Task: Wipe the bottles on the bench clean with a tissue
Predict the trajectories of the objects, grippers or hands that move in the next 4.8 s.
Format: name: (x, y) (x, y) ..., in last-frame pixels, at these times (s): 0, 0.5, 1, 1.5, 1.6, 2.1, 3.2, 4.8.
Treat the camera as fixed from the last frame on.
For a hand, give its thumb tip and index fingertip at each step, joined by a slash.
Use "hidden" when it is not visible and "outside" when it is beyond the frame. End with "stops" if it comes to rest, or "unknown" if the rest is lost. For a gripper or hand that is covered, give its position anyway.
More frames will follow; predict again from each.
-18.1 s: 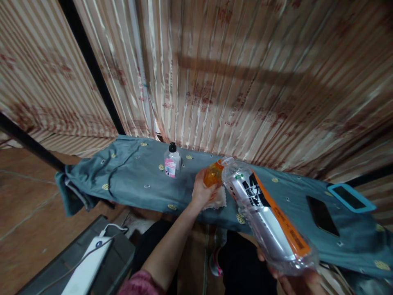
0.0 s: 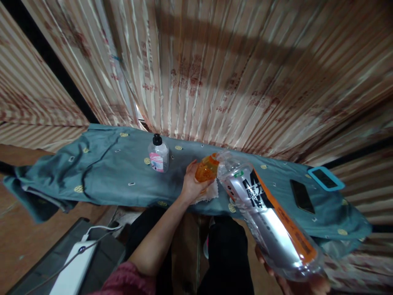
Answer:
left hand: (212, 180)/(204, 166) (215, 179)/(204, 164) (209, 171)/(206, 164) (202, 166)/(206, 165) (200, 165)/(206, 164) (196, 164)/(205, 165) (216, 181)/(205, 164) (219, 181)/(203, 157)

